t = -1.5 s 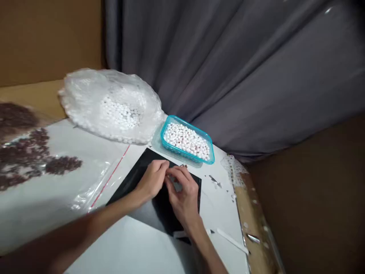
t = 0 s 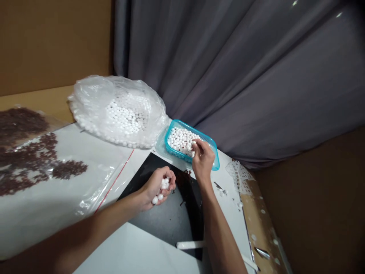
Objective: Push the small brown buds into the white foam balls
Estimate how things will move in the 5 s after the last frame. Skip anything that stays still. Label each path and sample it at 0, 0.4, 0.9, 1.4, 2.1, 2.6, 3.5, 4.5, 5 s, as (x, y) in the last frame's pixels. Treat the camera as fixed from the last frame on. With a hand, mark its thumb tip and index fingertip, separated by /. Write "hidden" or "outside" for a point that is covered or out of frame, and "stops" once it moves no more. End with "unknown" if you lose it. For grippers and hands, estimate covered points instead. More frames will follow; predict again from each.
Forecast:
handful of white foam balls: (160, 193) (160, 190) (161, 189) (159, 186) (161, 190) (166, 192) (169, 205) stops
white foam ball: hidden hidden hidden hidden hidden (174, 178) (183, 191) (181, 194) (181, 194)
small brown bud: hidden hidden hidden hidden hidden (190, 173) (188, 191) (187, 194) (185, 194)
left hand: (173, 174)/(172, 180) (171, 174)/(171, 178) (172, 170)/(172, 175) (169, 167)/(169, 175) (171, 170)/(167, 180) (179, 173)/(174, 185) (186, 187)/(174, 198) (186, 189)/(173, 200) (187, 190)/(174, 201)
right hand: (195, 143)/(192, 141) (191, 143)/(189, 137) (196, 146)/(198, 147) (163, 199)/(162, 191) (169, 187)/(167, 184) (200, 173)/(197, 171) (190, 196)/(189, 197) (188, 196)/(187, 198) (186, 195)/(184, 197)

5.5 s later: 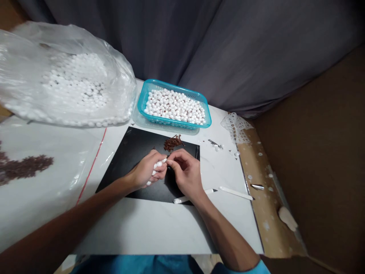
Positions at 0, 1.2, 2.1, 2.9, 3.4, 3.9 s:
handful of white foam balls: (153, 174) (145, 170) (150, 170) (157, 173) (157, 174) (156, 177)
white foam ball: hidden hidden (161, 151) (168, 158) stops
left hand: (169, 154)/(158, 168) (157, 136)/(164, 148) (165, 141)/(162, 160) (172, 147)/(163, 165) (172, 146)/(163, 165) (172, 147)/(163, 168)
right hand: (170, 159)/(168, 162) (183, 136)/(179, 134) (181, 160)/(181, 156) (174, 163)/(172, 163) stops

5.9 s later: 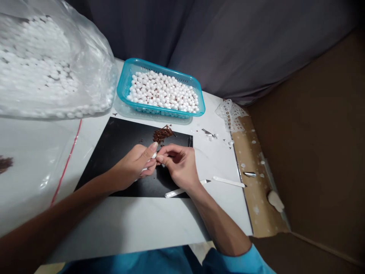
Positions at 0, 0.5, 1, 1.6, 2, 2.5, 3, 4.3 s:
handful of white foam balls: (144, 170) (136, 165) hidden hidden hidden hidden hidden (141, 172)
white foam ball: (154, 155) (188, 98) hidden hidden hidden hidden hidden hidden
thin brown twig: hidden hidden (172, 132) (202, 128) (191, 132) hidden hidden hidden
left hand: (160, 144)/(145, 169) (153, 150)/(152, 156) (161, 144)/(162, 160) (164, 148)/(158, 165) (162, 148)/(153, 166) (169, 158)/(156, 177) (169, 160)/(156, 179) (156, 136)/(154, 157)
right hand: (154, 155)/(157, 158) (186, 93)/(187, 98) (176, 132)/(176, 133) (202, 132)/(202, 132) (195, 130)/(193, 129) (168, 125)/(168, 128) (163, 125)/(166, 129) (176, 125)/(173, 128)

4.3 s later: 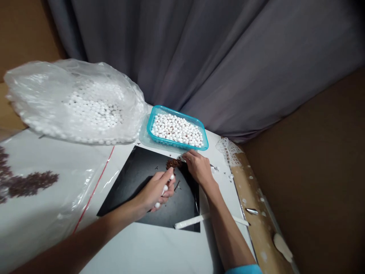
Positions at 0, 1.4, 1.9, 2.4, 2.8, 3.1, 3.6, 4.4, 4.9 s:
handful of white foam balls: (161, 196) (160, 200) (160, 199) (155, 191) (152, 187) (158, 193) (150, 252) (155, 209) (161, 214)
white foam ball: (172, 177) (173, 185) (172, 184) (180, 166) (156, 162) (156, 162) (156, 162) (179, 127) hidden
left hand: (177, 166)/(171, 184) (182, 173)/(170, 195) (181, 173)/(170, 193) (169, 175)/(167, 178) (164, 176)/(165, 173) (175, 179)/(175, 182) (187, 273)/outside (185, 187)/(176, 200) (190, 194)/(180, 206)
right hand: (187, 157)/(184, 158) (181, 189)/(178, 190) (177, 186)/(177, 188) (184, 168)/(183, 170) (190, 142)/(187, 141) (172, 161)/(169, 159) (108, 200)/(90, 199) (178, 129)/(177, 125) (180, 175)/(178, 174)

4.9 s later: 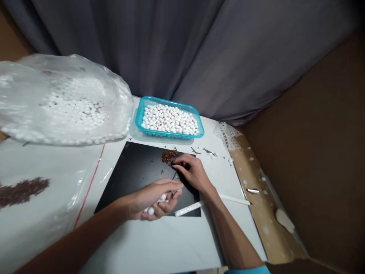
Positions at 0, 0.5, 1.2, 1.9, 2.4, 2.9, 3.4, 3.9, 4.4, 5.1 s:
handful of white foam balls: (156, 205) (152, 184) (153, 189) (153, 190) (153, 192) (153, 195) (156, 200) (154, 190) (149, 188) (153, 199)
white foam ball: hidden (163, 163) (168, 171) (169, 172) (169, 172) (168, 172) (167, 171) (166, 171) (175, 120) hidden
small brown bud: hidden (174, 164) (172, 171) (172, 172) (171, 173) hidden hidden hidden hidden hidden
left hand: (184, 182)/(175, 195) (166, 160)/(163, 168) (174, 163)/(161, 176) (173, 163)/(161, 177) (173, 161)/(162, 178) (174, 163)/(161, 181) (175, 166)/(161, 185) (171, 161)/(161, 180) (159, 176)/(159, 172) (172, 164)/(167, 179)
right hand: (175, 165)/(173, 164) (177, 163)/(177, 166) (174, 172)/(173, 173) (173, 173)/(173, 173) (172, 174)/(172, 172) (171, 173)/(172, 172) (169, 175)/(171, 173) (170, 173)/(170, 172) (174, 120)/(174, 119) (180, 155)/(180, 154)

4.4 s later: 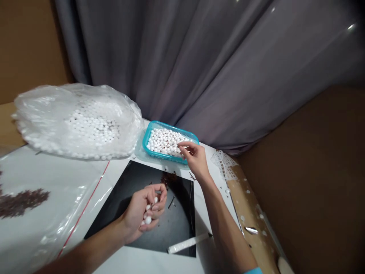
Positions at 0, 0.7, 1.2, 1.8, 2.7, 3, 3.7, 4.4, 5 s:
handful of white foam balls: (149, 213) (150, 227) (151, 231) (150, 228) (151, 222) stops
white foam ball: hidden (166, 198) (170, 206) (169, 202) (168, 194) (170, 194) (169, 195) (168, 193) (167, 193)
small brown bud: hidden hidden (176, 180) (181, 185) (174, 199) (174, 198) stops
left hand: (160, 201)/(160, 196) (172, 189)/(165, 205) (176, 201)/(166, 212) (175, 194)/(166, 208) (173, 186)/(170, 200) (174, 187)/(168, 205) (175, 186)/(165, 204) (172, 186)/(167, 200) (169, 188)/(167, 202)
right hand: (179, 147)/(178, 146) (180, 180)/(179, 179) (178, 181)/(177, 179) (184, 183)/(183, 184) (175, 199)/(177, 196) (175, 200)/(175, 198) (174, 198)/(173, 200) (172, 196)/(172, 198) (173, 194)/(172, 197)

